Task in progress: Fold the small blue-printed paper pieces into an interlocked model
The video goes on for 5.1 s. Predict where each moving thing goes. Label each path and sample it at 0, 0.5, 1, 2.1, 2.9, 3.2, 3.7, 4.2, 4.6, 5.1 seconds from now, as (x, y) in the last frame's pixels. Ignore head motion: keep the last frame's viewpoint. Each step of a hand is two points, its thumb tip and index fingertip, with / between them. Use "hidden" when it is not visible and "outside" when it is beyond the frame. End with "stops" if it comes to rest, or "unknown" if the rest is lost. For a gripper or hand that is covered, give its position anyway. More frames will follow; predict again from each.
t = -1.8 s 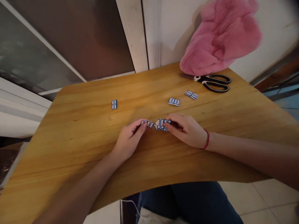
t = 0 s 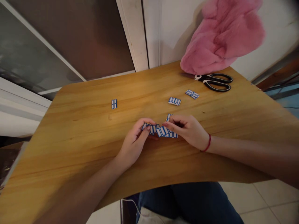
left hand: (151, 125)/(155, 124) (159, 131)/(158, 130) (163, 133)/(163, 123) (158, 133)/(157, 131) (155, 133)/(156, 135) (157, 136)/(156, 135) (158, 136)/(159, 135) (157, 136)/(157, 134) stops
right hand: (162, 124)/(175, 132) (161, 125)/(177, 133) (163, 124)/(175, 132) (162, 134)/(162, 129) (162, 132)/(161, 126) (162, 133)/(162, 130) (164, 129)/(163, 129) (163, 134)/(161, 128) (163, 132)/(162, 130) (162, 132)/(163, 130)

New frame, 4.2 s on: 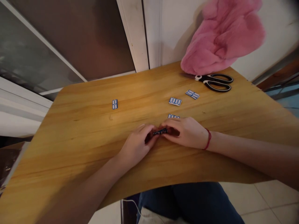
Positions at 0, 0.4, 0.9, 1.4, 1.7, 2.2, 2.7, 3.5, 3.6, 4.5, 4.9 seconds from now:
small stack of blue-printed paper labels: (159, 132) (159, 132) (159, 132) (157, 130) (158, 125) (159, 119) (122, 102) stops
left hand: (157, 136)/(158, 134) (157, 135)/(157, 134) (156, 135)/(156, 135) (153, 130)/(155, 130) (156, 126)/(156, 125) (157, 122)/(156, 120) (120, 97)/(116, 96) (123, 101)/(121, 100) (124, 101)/(121, 100) (160, 106)/(164, 103) (159, 124)/(158, 118)
right hand: (164, 134)/(161, 129) (163, 133)/(162, 130) (163, 132)/(163, 130) (160, 129)/(161, 129) (160, 122)/(162, 123) (162, 119)/(163, 121) (173, 102)/(166, 106) (179, 91)/(174, 94) (185, 85)/(179, 89) (172, 104)/(173, 98) (167, 110)/(171, 104)

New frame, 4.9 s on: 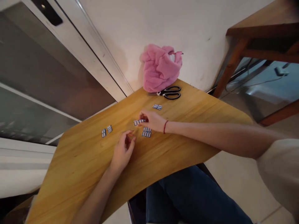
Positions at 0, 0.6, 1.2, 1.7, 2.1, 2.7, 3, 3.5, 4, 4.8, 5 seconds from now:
thick stack of blue-printed paper labels: (139, 122) (135, 150) (133, 151) (134, 150) (134, 149) (132, 143) (134, 146) (134, 146) (132, 146) stops
left hand: (134, 138)/(134, 134) (135, 150)/(134, 154) (129, 146)/(132, 150) (130, 147)/(129, 148) (132, 149)/(129, 147) (125, 143)/(124, 140) (130, 146)/(131, 145) (130, 145)/(131, 148) (127, 144)/(127, 142) (126, 143)/(129, 141) (124, 142)/(124, 136)
right hand: (139, 125)/(140, 121) (130, 152)/(136, 154) (132, 152)/(139, 157) (133, 152)/(142, 154) (134, 151)/(144, 154) (134, 146)/(141, 148) (134, 149)/(142, 151) (134, 149)/(143, 150) stops

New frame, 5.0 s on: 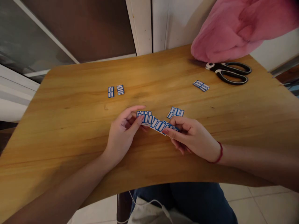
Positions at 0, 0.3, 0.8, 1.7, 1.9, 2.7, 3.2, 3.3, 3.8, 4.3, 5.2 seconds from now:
thick stack of blue-printed paper labels: (159, 125) (159, 128) (160, 126) (171, 122) (178, 113) (171, 122) stops
thin stack of blue-printed paper labels: hidden hidden hidden (150, 118) (151, 121) (155, 126) stops
left hand: (145, 117)/(144, 108) (152, 123)/(153, 122) (149, 122)/(147, 120) (143, 117)/(146, 113) (146, 118)/(149, 117) (150, 124)/(154, 122) (150, 126)/(155, 122) (152, 128)/(156, 124) (153, 128)/(157, 124) (150, 126)/(154, 125) (151, 127)/(154, 124)
right hand: (163, 132)/(171, 136) (162, 131)/(170, 137) (162, 131)/(170, 136) (166, 124)/(173, 130) (175, 112)/(178, 121) (166, 124)/(165, 128) (166, 124)/(165, 129) (166, 124)/(165, 129) (166, 123)/(165, 129) (166, 122)/(165, 129) (165, 124)/(164, 127)

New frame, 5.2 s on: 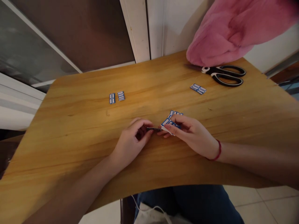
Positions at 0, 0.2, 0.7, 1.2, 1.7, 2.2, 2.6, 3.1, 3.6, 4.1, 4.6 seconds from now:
thick stack of blue-printed paper labels: (170, 125) (169, 125) (172, 124) (173, 121) (173, 122) (171, 123) (167, 130) (159, 133) (160, 132) (160, 136) (157, 132)
thin stack of blue-printed paper labels: (154, 129) (153, 128) (153, 124) (114, 107) stops
left hand: (152, 131)/(154, 128) (152, 129)/(154, 126) (147, 123)/(147, 123) (116, 108)/(112, 106) (114, 108)/(111, 105) (120, 101)/(114, 105) (162, 131)/(158, 132) (156, 127)/(155, 131) (154, 126)/(152, 127) (157, 132)/(153, 135) (147, 122)/(143, 116)
right hand: (164, 128)/(164, 131) (163, 128)/(164, 131) (166, 124)/(167, 126) (167, 122)/(167, 125) (167, 121)/(169, 127) (165, 125)/(169, 131) (160, 137)/(168, 139) (159, 135)/(165, 138) (160, 134)/(169, 139) (159, 138)/(171, 141) (160, 138)/(169, 141)

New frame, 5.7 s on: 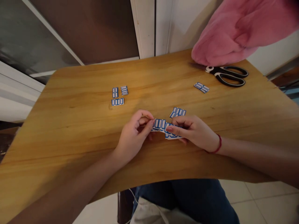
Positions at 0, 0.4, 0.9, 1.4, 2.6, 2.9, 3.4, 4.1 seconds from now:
thick stack of blue-printed paper labels: (164, 127) (164, 128) (166, 132) (161, 128) (154, 115) (160, 120) (161, 124) (162, 126)
blue-printed paper label piece: hidden hidden hidden (175, 135) (167, 135) (167, 131) stops
left hand: (155, 121)/(151, 121) (157, 122)/(154, 122) (164, 130)/(158, 128) (155, 124)/(154, 122) (150, 117)/(147, 112) (154, 122)/(153, 119) (154, 127)/(157, 124) (158, 128)/(159, 125)
right hand: (164, 130)/(179, 137) (165, 132)/(180, 139) (162, 132)/(179, 139) (164, 129)/(182, 137) (167, 130)/(171, 134) (167, 127)/(166, 117) (165, 126)/(165, 124) (166, 126)/(167, 124)

